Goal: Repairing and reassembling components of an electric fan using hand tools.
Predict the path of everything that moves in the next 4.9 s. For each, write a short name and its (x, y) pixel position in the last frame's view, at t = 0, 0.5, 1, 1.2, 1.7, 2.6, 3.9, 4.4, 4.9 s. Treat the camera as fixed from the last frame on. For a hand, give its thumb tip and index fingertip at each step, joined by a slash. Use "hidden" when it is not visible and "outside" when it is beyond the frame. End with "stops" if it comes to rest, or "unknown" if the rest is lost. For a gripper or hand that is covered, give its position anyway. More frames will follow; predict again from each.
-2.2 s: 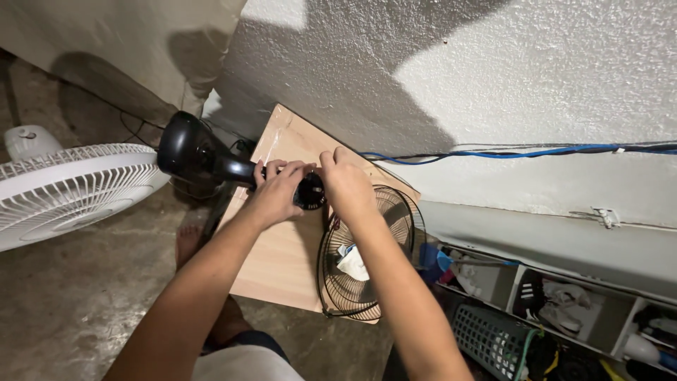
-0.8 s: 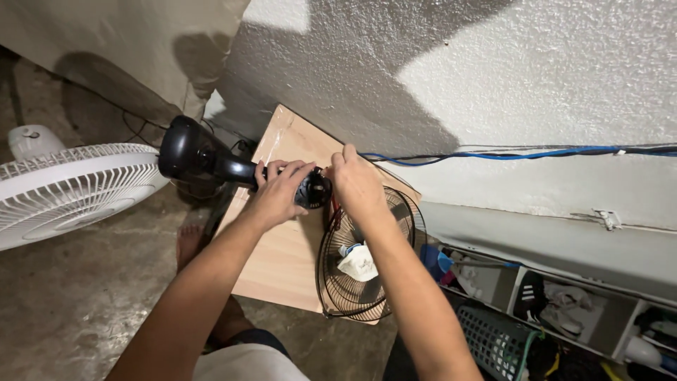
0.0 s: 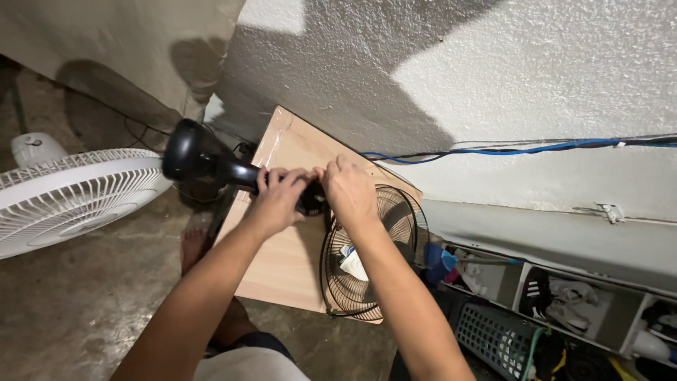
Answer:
yellow-handled screwdriver: hidden hidden hidden (337, 171) (358, 219) (318, 235) (331, 204) (346, 209) (334, 198)
left hand: (301, 219)/(312, 176) (304, 217)/(316, 171) (299, 211)/(312, 170) (304, 215)/(314, 171) (320, 218)/(318, 173) (320, 219)/(318, 169) (314, 215)/(313, 164) stops
right hand: (316, 171)/(334, 168) (328, 186)/(331, 177) (328, 181)/(332, 171) (325, 175)/(335, 163) (352, 212)/(349, 211) (311, 226)/(311, 227) (311, 199)/(325, 207) (354, 210)/(355, 201) (345, 201)/(347, 193)

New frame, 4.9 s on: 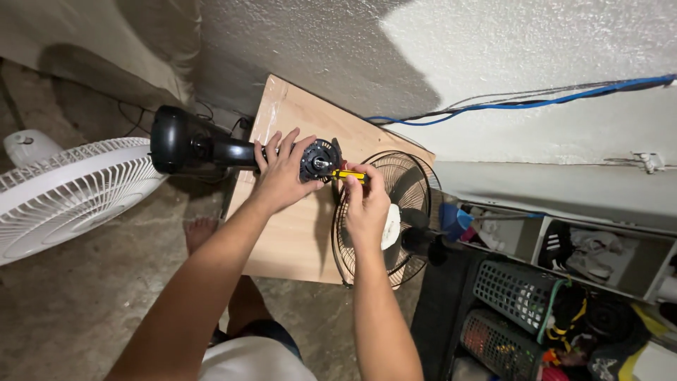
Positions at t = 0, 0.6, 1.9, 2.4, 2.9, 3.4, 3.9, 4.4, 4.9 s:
black fan motor and stand assembly: (235, 153) (234, 154) (236, 155) (235, 155) (238, 156) (238, 154) (243, 152) (243, 166) (280, 192)
yellow-handled screwdriver: (342, 174) (340, 176) (344, 174) (346, 173) (351, 175) (351, 174) (341, 174) (344, 187) (394, 235)
left hand: (320, 188)/(312, 138) (319, 186)/(313, 140) (321, 187)/(313, 139) (322, 186)/(313, 138) (322, 188)/(313, 139) (321, 187)/(313, 140) (323, 189)/(319, 138) (307, 184)/(323, 137) (335, 200)/(371, 159)
right hand: (353, 177)/(355, 168) (347, 178)/(349, 169) (346, 175)/(350, 165) (349, 175)/(352, 165) (351, 174)/(356, 166) (349, 172)/(358, 167) (340, 176)/(346, 160) (345, 196)/(349, 182) (389, 244)/(398, 236)

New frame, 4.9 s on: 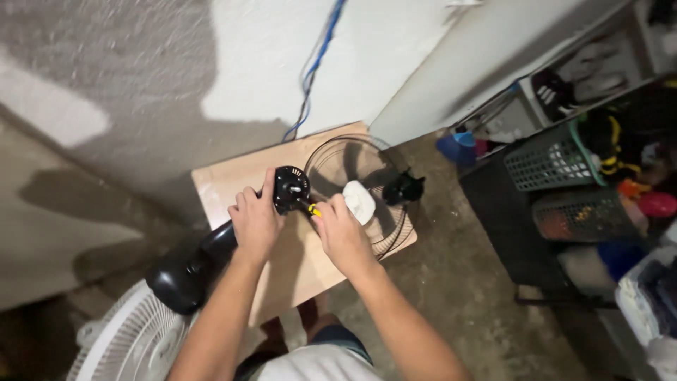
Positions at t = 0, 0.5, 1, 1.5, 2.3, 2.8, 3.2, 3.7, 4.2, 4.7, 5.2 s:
black fan motor and stand assembly: (222, 240) (340, 175) (426, 155) (440, 148) (447, 129) (457, 125) (465, 119) (458, 120) (448, 124) (431, 134) (417, 159)
yellow-handled screwdriver: (313, 210) (455, 167) (537, 155) (536, 161) (543, 177) (544, 178) (551, 175) (536, 181) (537, 176) (522, 175) (509, 184)
left hand: (278, 214)/(270, 167) (397, 169)/(414, 114) (473, 158)/(496, 111) (482, 164)/(513, 118) (486, 159)/(530, 117) (496, 146)/(540, 125) (501, 142)/(550, 124) (495, 143)/(541, 125) (488, 144)/(529, 128) (469, 148)/(507, 124) (457, 177)/(493, 135)
right hand: (314, 219)/(317, 208) (464, 170)/(470, 163) (546, 159)/(549, 151) (546, 160)/(547, 160) (545, 182)/(561, 173) (551, 182)/(556, 185) (553, 183)/(558, 183) (546, 185)/(552, 186) (541, 180)/(552, 175) (527, 179)/(534, 179) (514, 188)/(520, 187)

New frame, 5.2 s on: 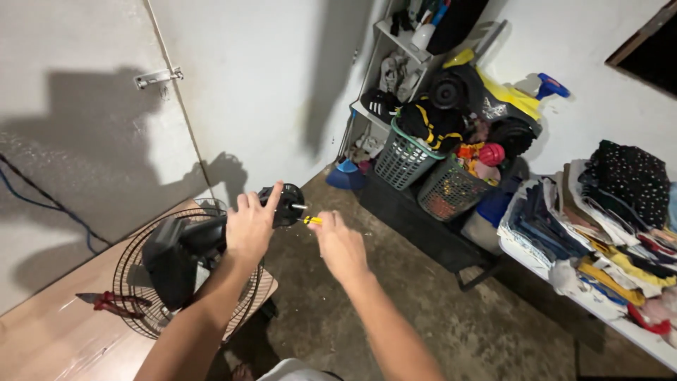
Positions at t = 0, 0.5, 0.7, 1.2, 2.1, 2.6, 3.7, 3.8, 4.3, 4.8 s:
black fan motor and stand assembly: (207, 234) (175, 259) (137, 297) outside outside outside outside outside outside outside
yellow-handled screwdriver: (311, 220) (288, 234) (260, 242) (163, 285) (161, 347) (157, 333) stops
left hand: (270, 228)/(279, 179) (232, 236)/(249, 199) (200, 255)/(210, 213) (130, 324)/(99, 286) (87, 374)/(3, 379) (95, 371)/(15, 374) (61, 360)/outside (71, 355)/outside (101, 362)/outside (134, 369)/(74, 378)
right hand: (312, 226)/(321, 220) (291, 231)/(299, 231) (257, 242)/(264, 238) (162, 291)/(164, 277) (170, 358)/(181, 354) outside (158, 351)/(149, 353) outside outside (155, 350)/(104, 324)

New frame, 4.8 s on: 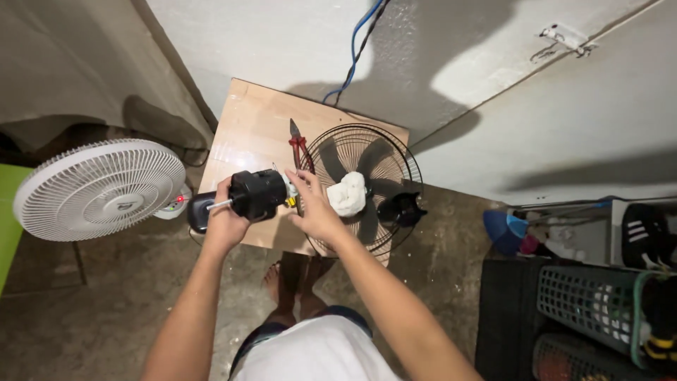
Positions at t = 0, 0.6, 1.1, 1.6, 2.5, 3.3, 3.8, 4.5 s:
black fan motor and stand assembly: (243, 203) (253, 206) (256, 221) stops
left hand: (263, 211)/(237, 177) (243, 186)/(245, 181) (240, 197)/(253, 189) (241, 202)/(253, 193) (239, 204)/(255, 198) stops
right hand: (287, 219)/(287, 171) (278, 219)/(272, 169) (283, 235)/(272, 189) (288, 237)/(279, 191) (281, 229)/(281, 226) (280, 231)/(274, 234) (280, 228)/(276, 227) (285, 228)/(285, 228)

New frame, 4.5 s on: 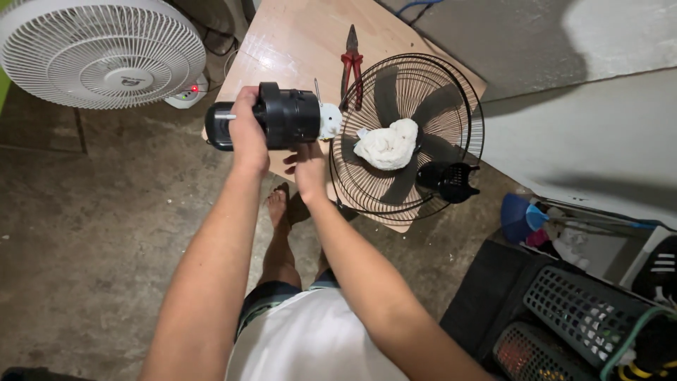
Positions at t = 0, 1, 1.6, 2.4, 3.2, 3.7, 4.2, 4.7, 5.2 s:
black fan motor and stand assembly: (271, 120) (275, 121) (274, 121) (276, 118) (276, 122) (273, 128) (258, 146) (257, 156) (263, 130)
left hand: (247, 94)/(267, 95) (254, 94)/(271, 92) (254, 95)/(271, 93) (253, 93)/(270, 93) (255, 93)/(271, 95) (254, 84)/(275, 86) (241, 155)/(228, 133) (236, 167)/(225, 142) (236, 140)/(174, 121)
right hand: (295, 142)/(295, 142) (335, 135)/(335, 108) (324, 111)/(324, 104) (294, 138)/(295, 133) (299, 147)/(285, 84) (297, 140)/(301, 81) (337, 125)/(340, 91) (340, 136)/(341, 95) (338, 127)/(350, 104)

